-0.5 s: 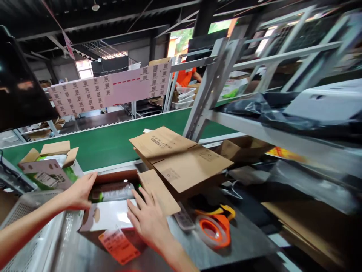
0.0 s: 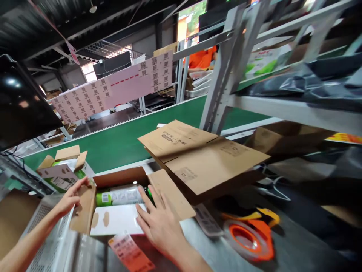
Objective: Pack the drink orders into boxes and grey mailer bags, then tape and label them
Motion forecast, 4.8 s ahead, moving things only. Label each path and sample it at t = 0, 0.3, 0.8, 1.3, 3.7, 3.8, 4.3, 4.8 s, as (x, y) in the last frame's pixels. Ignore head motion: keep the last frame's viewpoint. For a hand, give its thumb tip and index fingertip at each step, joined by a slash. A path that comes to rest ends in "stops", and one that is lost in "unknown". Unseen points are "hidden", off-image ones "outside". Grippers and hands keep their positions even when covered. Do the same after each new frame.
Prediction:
white and green coconut water carton: (122, 213) (122, 212) (132, 217) (123, 213) (126, 206) (128, 210) (125, 207) (121, 210)
left hand: (80, 203)/(92, 175) (96, 197)/(106, 173) (119, 239)/(121, 203) (105, 201)/(111, 186) (143, 214)/(149, 201) (140, 215)/(144, 201) (105, 204)/(97, 195) (121, 225)/(116, 203)
right hand: (138, 215)/(136, 207) (136, 213)/(135, 204) (186, 213)/(184, 189) (146, 223)/(134, 213) (130, 110)/(131, 114) (135, 121)/(135, 123) (161, 217)/(155, 204) unknown

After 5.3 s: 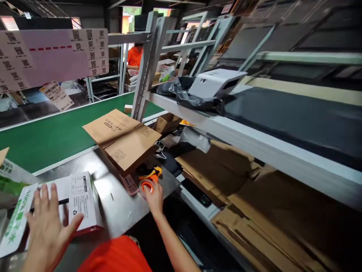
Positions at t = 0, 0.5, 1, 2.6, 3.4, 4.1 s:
white and green coconut water carton: (57, 209) (58, 209) (50, 213) (66, 222) (51, 212) (68, 198)
orange tape dispenser: (148, 184) (159, 198) (171, 215) (19, 213) (112, 180) (107, 195)
left hand: (71, 206)/(51, 185) (75, 207)/(47, 199) (70, 204)/(50, 194) (28, 222)/(23, 234) (88, 225)/(85, 211) (88, 219)/(90, 206)

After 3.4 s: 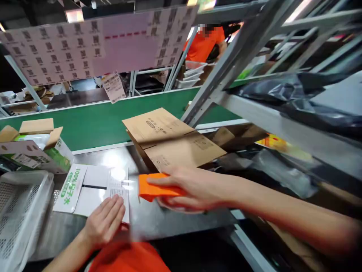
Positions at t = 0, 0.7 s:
white and green coconut water carton: (93, 195) (111, 190)
orange tape dispenser: (167, 192) (154, 199)
left hand: (126, 223)/(125, 208) (125, 217)/(134, 208)
right hand: (165, 198)/(149, 187) (147, 205)/(136, 196)

